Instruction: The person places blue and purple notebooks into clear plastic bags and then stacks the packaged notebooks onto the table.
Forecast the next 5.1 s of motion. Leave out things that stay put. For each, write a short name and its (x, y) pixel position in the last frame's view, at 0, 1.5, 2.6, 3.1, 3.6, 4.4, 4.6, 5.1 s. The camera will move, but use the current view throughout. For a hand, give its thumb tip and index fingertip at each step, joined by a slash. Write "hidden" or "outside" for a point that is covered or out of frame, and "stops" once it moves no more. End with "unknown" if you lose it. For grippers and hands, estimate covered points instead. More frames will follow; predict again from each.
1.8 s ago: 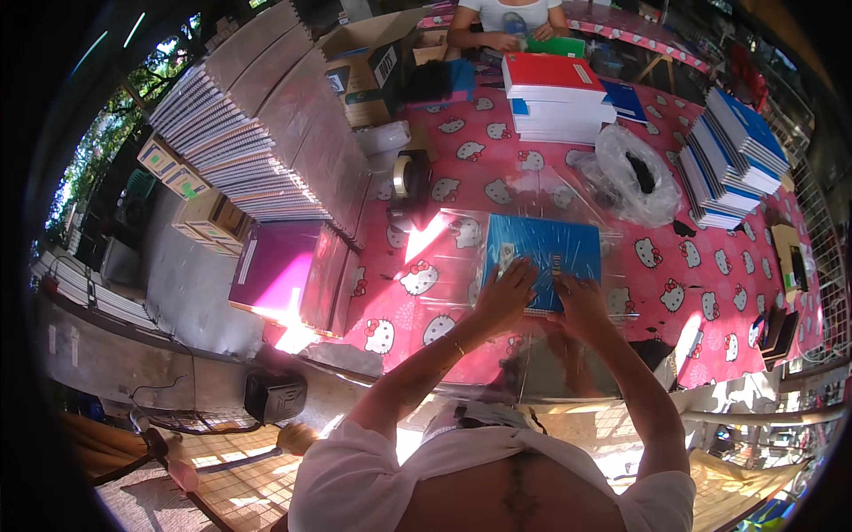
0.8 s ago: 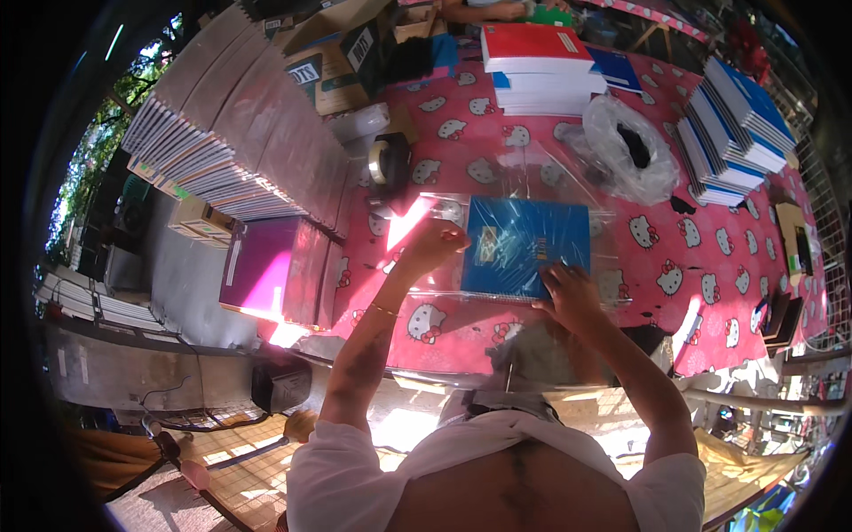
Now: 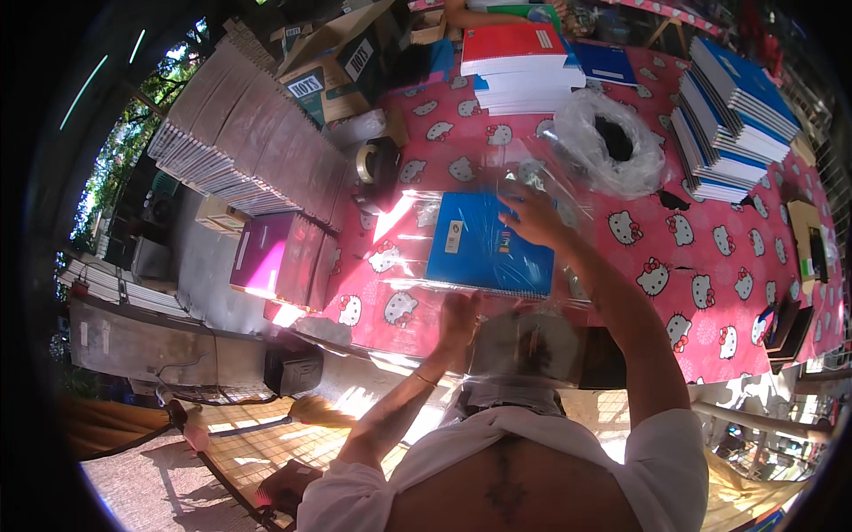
bundle of notebooks with blue and purple covers: (491, 243) (496, 257) (496, 257) (497, 251) (491, 247) (496, 252) (498, 251) (505, 254)
clear plastic wrapping sheet: (487, 245) (495, 275) (500, 263) (496, 252) (492, 245) (495, 246) (497, 246) (504, 248)
left hand: (485, 298)/(473, 301) (440, 322)/(437, 311) (483, 337)/(487, 314) (477, 312)/(481, 307) (479, 301)/(482, 301) (362, 200)/(361, 198) (361, 195)/(362, 197) (408, 236)/(406, 235)
right hand: (499, 215)/(500, 197) (540, 323)/(543, 316) (514, 337)/(514, 315) (495, 315)/(495, 300) (498, 309)/(500, 303) (506, 300)/(556, 255) (512, 300)/(558, 256) (515, 299)/(562, 255)

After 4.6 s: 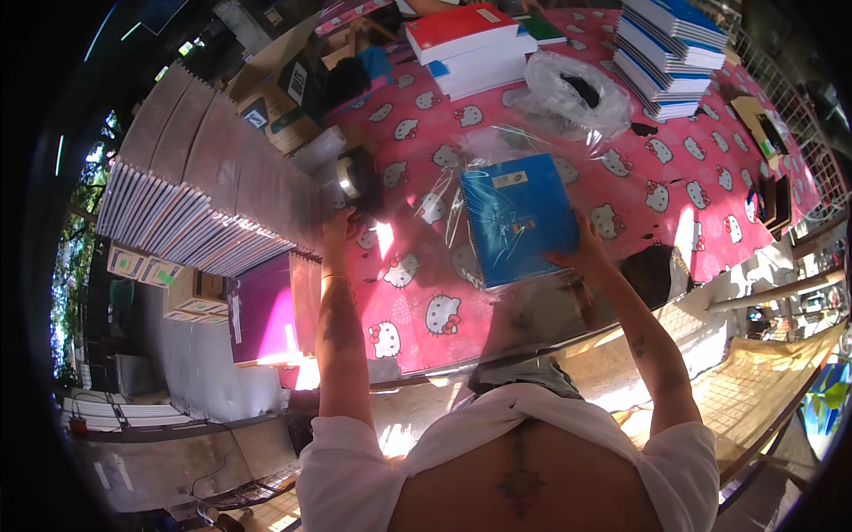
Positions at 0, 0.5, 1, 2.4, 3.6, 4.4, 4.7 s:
bundle of notebooks with blue and purple covers: (520, 219) (527, 220) (526, 219) (523, 214) (440, 221) (484, 222) (488, 218)
clear plastic wrapping sheet: (518, 214) (525, 214) (525, 214) (522, 210) (433, 214) (469, 220) (465, 220)
left hand: (354, 206)/(356, 209) (431, 228)/(426, 230) (507, 247)/(486, 221) (541, 251)/(521, 215) (475, 283)/(419, 278) (348, 207)/(351, 208) (360, 221)/(362, 222)
right hand: (551, 261)/(579, 205) (552, 259)/(581, 205) (549, 263)/(578, 207) (548, 260)/(577, 211) (483, 196)/(472, 165) (489, 251)/(466, 190) (440, 259)/(420, 214)

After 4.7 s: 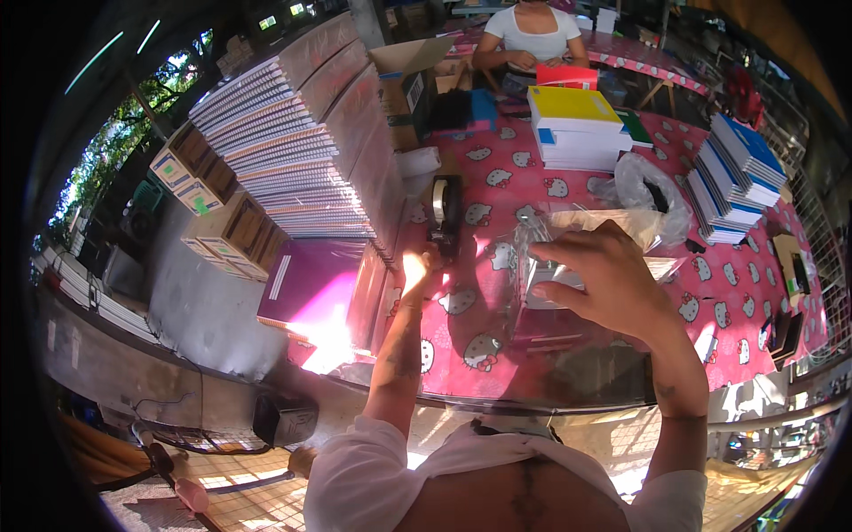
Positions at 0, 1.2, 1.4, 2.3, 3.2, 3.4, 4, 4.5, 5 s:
bundle of notebooks with blue and purple covers: (586, 277) (578, 301) (579, 304) (581, 303) (585, 311) (584, 307) (575, 300) (569, 305) (566, 304)
clear plastic wrapping sheet: (576, 271) (583, 288) (583, 291) (582, 289) (586, 301) (584, 300) (576, 293) (571, 298) (566, 297)
left hand: (430, 242)/(430, 244) (586, 247)/(587, 241) (600, 269)/(602, 263) (569, 261)/(573, 232) (546, 312)/(558, 254) (550, 306)/(557, 284) (566, 252)/(566, 248) (423, 227)/(418, 227) (426, 252)/(423, 252)
right hand: (547, 294)/(543, 254) (610, 333)/(599, 283) (601, 342)/(585, 295) (606, 252)/(596, 186) (609, 319)/(602, 264) (603, 304)/(602, 280) (604, 271)/(596, 241) (597, 269)/(592, 242) (607, 272)/(591, 230)

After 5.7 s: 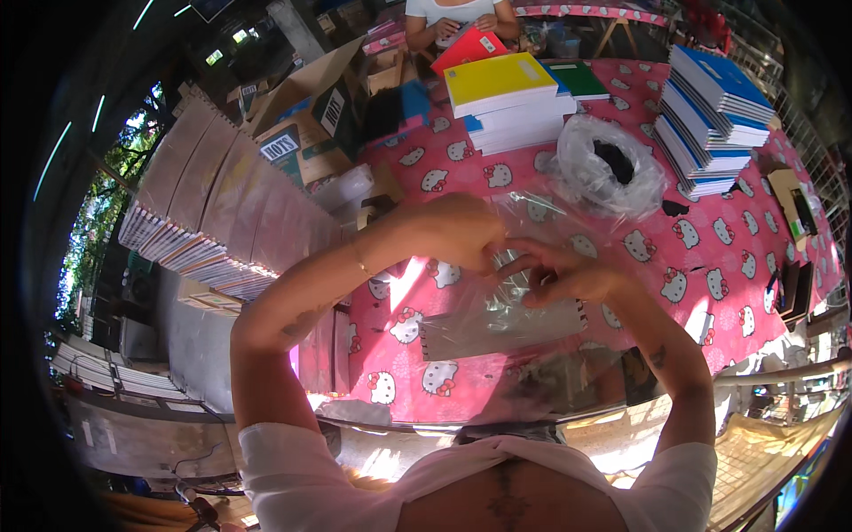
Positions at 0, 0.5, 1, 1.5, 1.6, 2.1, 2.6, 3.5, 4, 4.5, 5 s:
bundle of notebooks with blue and purple covers: (503, 330) (502, 317) (486, 325) (298, 400) (259, 383) (251, 342) stops
bundle of notebooks with blue cover: (723, 82) (723, 82) (723, 82) (723, 82) (723, 82) (723, 82) (723, 82) (717, 20) (538, 365) (536, 382) (549, 365)
clear plastic wrapping sheet: (503, 322) (502, 316) (486, 325) (298, 400) (259, 383) (251, 342) stops
clear plastic wrapping sheet: hidden hidden hidden (507, 322) (511, 309) (526, 306) (554, 302) (548, 298) stops
left hand: (482, 271)/(476, 260) (490, 304)/(501, 277) (434, 367)/(415, 322) (291, 433)/(272, 407) (248, 411)/(245, 396) (254, 358)/(240, 358) (495, 347)/(479, 315) (607, 180)/(594, 139) (485, 384)/(478, 343) (519, 400)/(484, 330) (500, 373)/(468, 332)
right hand: (529, 303)/(500, 242) (532, 296)/(515, 225) (550, 294)/(544, 271) (486, 333)/(505, 289) (508, 347)/(531, 306) (534, 370)/(520, 317) (628, 259)/(634, 219) (712, 48)/(725, 16) (606, 388)/(616, 323) (561, 394)/(590, 340) (655, 325)/(614, 293)

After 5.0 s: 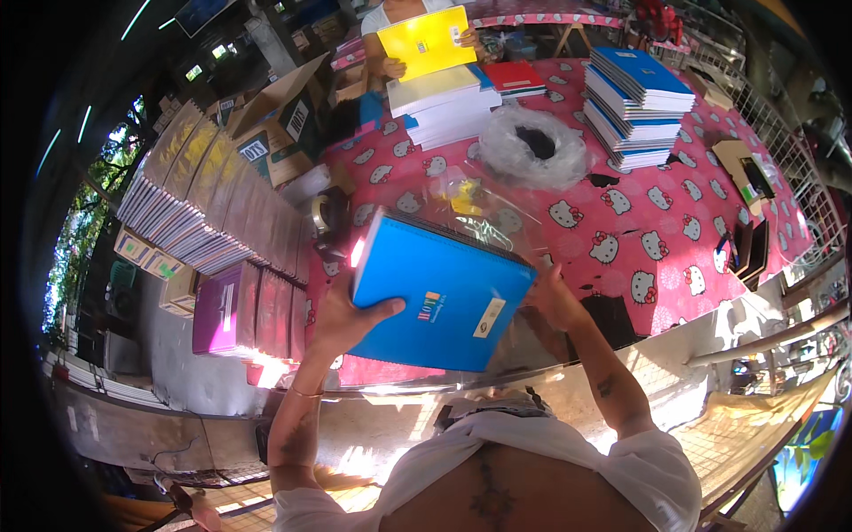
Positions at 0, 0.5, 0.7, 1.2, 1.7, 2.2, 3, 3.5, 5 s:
bundle of notebooks with blue cover: (439, 293) (450, 254) stops
clear plastic wrapping sheet: (490, 246) (490, 246) (490, 246) (458, 277) (450, 262) (453, 250) (451, 244) (451, 245) (453, 253)
left hand: (403, 307)/(381, 277) (424, 257)/(410, 254) (420, 257)/(407, 260) (408, 371)/(408, 367) (370, 296)/(369, 295) (428, 190)/(427, 191) (438, 172)/(433, 169) (446, 232)/(448, 230) (447, 272)/(450, 257)
right hand: (557, 265)/(523, 248) (494, 246)/(494, 249) (490, 248)/(496, 254) (508, 363)/(509, 356) (524, 284)/(525, 275) (419, 316)/(425, 282) (419, 318)/(421, 285) (422, 315)/(423, 281) (511, 207)/(505, 194)

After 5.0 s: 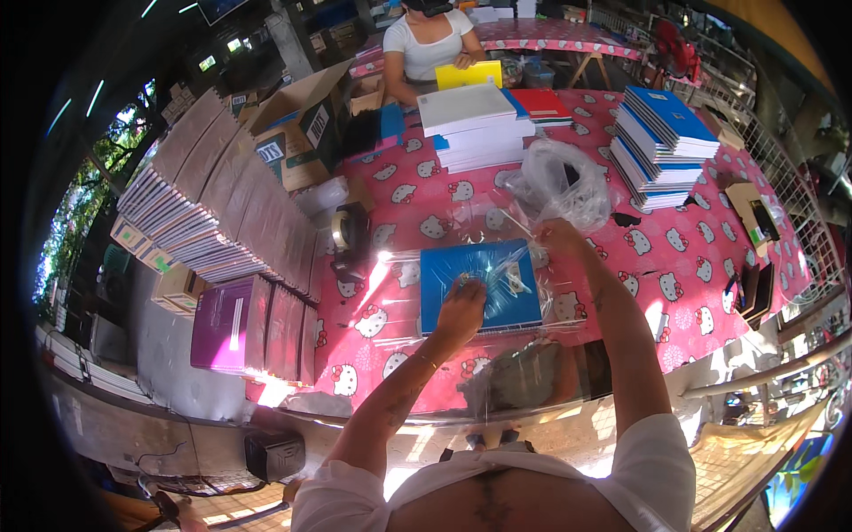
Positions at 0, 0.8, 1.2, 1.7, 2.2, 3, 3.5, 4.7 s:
bundle of notebooks with blue cover: (479, 287) (476, 287) (476, 287) (482, 287) (476, 287) (477, 288) (467, 304) (482, 301)
clear plastic wrapping sheet: (479, 283) (476, 287) (476, 286) (480, 288) (476, 289) (473, 290) (468, 307) (483, 316)
left hand: (475, 303)/(478, 288) (478, 305)/(483, 287) (417, 311)/(403, 293) (345, 271)/(346, 271) (458, 292)/(456, 294) (487, 329)/(491, 338) (427, 334)/(417, 319) (441, 358)/(428, 346)
right hand: (538, 240)/(533, 227) (485, 345)/(496, 295) (498, 333)/(495, 298) (506, 337)/(504, 302) (494, 337)/(495, 307) (475, 239)/(482, 239) (513, 324)/(518, 310) (529, 350)/(538, 333)

